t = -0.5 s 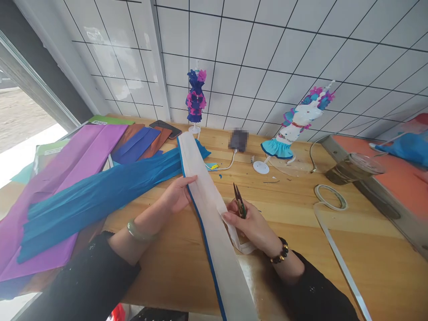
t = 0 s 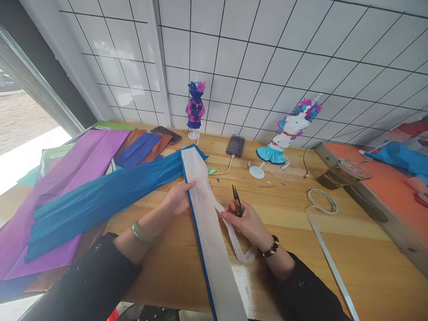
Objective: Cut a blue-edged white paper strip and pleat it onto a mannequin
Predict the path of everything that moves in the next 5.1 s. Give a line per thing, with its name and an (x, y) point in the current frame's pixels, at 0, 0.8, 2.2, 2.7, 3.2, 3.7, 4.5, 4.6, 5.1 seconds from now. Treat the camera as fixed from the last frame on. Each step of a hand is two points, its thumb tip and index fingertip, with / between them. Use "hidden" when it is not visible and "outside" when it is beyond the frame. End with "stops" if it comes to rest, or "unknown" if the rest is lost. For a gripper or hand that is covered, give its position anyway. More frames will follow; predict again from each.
black and yellow thread snips: (237, 202) (241, 197) (227, 214) (228, 215) (229, 217) stops
left hand: (198, 182)/(207, 180) (198, 182)/(206, 181) (201, 187)/(209, 187) (203, 188)/(212, 189) (204, 189)/(212, 190) (204, 189)/(213, 190) (214, 198)/(215, 195) stops
right hand: (221, 213)/(235, 213) (224, 204)/(236, 207) (226, 205)/(223, 221) (227, 204)/(224, 221) (227, 205)/(223, 220) (227, 203)/(221, 217) (225, 207)/(220, 219) stops

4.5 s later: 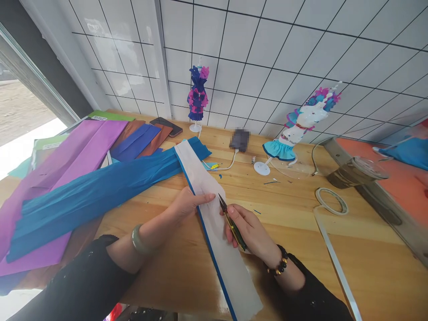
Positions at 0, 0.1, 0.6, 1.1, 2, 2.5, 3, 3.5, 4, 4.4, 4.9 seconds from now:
blue-edged white paper strip: (215, 223) (216, 222) (216, 223) (215, 224) (216, 224) (216, 224) (216, 225) (215, 225) (215, 218) (210, 214) (205, 222)
black and yellow thread snips: (231, 221) (231, 220) (231, 218) (229, 218) (227, 213) (228, 213) (228, 213) (228, 215) (232, 217) (220, 215) (215, 221)
left hand: (216, 196)/(217, 192) (216, 196)/(217, 193) (217, 197)/(219, 195) (219, 199)/(220, 197) (219, 200)/(219, 193) (219, 200)/(219, 194) (219, 199)/(221, 193) (220, 201)/(220, 194) (218, 197)/(220, 194) (205, 179)/(207, 183) (198, 177)/(201, 176)
right hand: (228, 205)/(222, 218) (229, 204)/(221, 216) (227, 205)/(222, 217) (227, 206)/(221, 218) (228, 205)/(222, 217) (228, 204)/(221, 216) (227, 204)/(222, 216) (229, 206)/(223, 218) (233, 205)/(225, 219) (224, 214)/(223, 230) (216, 221)/(219, 234)

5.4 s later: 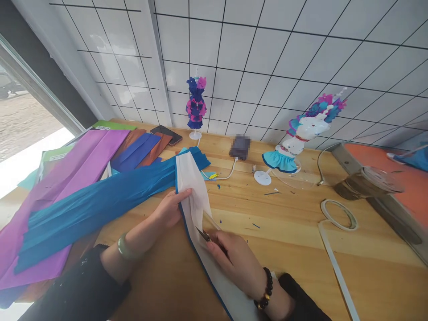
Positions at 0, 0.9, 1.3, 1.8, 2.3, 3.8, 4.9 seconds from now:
blue-edged white paper strip: (199, 235) (200, 245) (201, 233) (203, 237) (201, 238) (199, 237) (199, 234)
black and yellow thread snips: (207, 238) (218, 229) (219, 224) (219, 223) (216, 226) (212, 226) (221, 222)
left hand: (193, 190)/(197, 190) (188, 184)/(196, 182) (186, 185)/(192, 176) (194, 195)/(200, 192) (198, 201)/(203, 196) (202, 202)/(204, 207) (174, 175)/(175, 192)
right hand: (209, 243)/(208, 248) (212, 212)/(210, 227) (220, 216)/(214, 223) (218, 214)/(214, 227) (214, 215)/(214, 237) (213, 218)/(208, 235) (224, 209)/(217, 227)

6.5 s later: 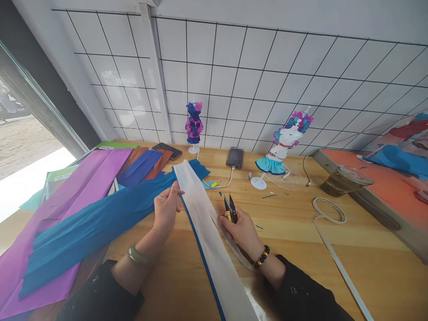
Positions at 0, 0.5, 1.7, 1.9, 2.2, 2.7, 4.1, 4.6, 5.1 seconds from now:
blue-edged white paper strip: (208, 236) (208, 237) (209, 239) (209, 240) (214, 238) (217, 240) (210, 238) stops
black and yellow thread snips: (231, 211) (229, 211) (225, 209) (221, 209) (231, 205) (230, 205) (228, 216) (223, 219) (223, 221)
left hand: (177, 183)/(183, 194) (188, 188)/(179, 178) (182, 186)/(181, 191) (184, 186)/(182, 188) (188, 189)/(183, 190) (192, 194)/(185, 190) (196, 194)/(201, 192) (198, 196)/(203, 194) (204, 201)/(208, 199)
right hand: (219, 215)/(228, 219) (218, 217)/(226, 219) (215, 218)/(220, 215) (211, 219)/(218, 218) (218, 209)/(226, 210) (216, 212)/(225, 212) (225, 220)/(224, 230) (221, 221)/(226, 235) (225, 214)/(226, 236)

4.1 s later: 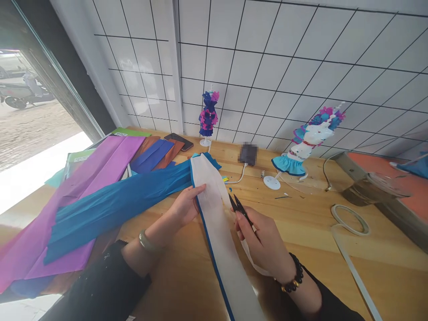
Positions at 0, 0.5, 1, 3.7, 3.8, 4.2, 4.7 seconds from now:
black and yellow thread snips: (241, 212) (235, 215) (234, 217) (233, 210) (233, 210) (228, 215) (229, 217)
left hand: (207, 186)/(212, 185) (210, 189)/(214, 187) (216, 195)/(220, 194) (221, 202)/(225, 197) (222, 202)/(225, 197) (211, 191)/(220, 193) (211, 191)/(216, 190)
right hand: (237, 216)/(235, 226) (233, 217)/(237, 232) (237, 210)/(236, 232) (236, 207)/(235, 222) (236, 207)/(236, 222) (229, 210)/(231, 227) (231, 209)/(234, 228)

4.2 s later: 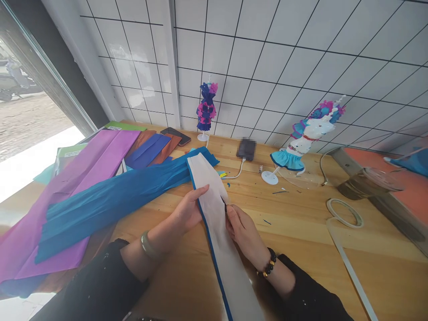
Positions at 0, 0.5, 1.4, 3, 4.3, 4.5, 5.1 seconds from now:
left hand: (209, 186)/(218, 189) (209, 187)/(214, 185) (204, 182)/(209, 176) (196, 174)/(206, 173) (207, 183)/(212, 181) (205, 182)/(210, 179) (204, 180)/(209, 178)
right hand: (228, 206)/(230, 223) (230, 204)/(232, 224) (220, 213)/(220, 216) unknown

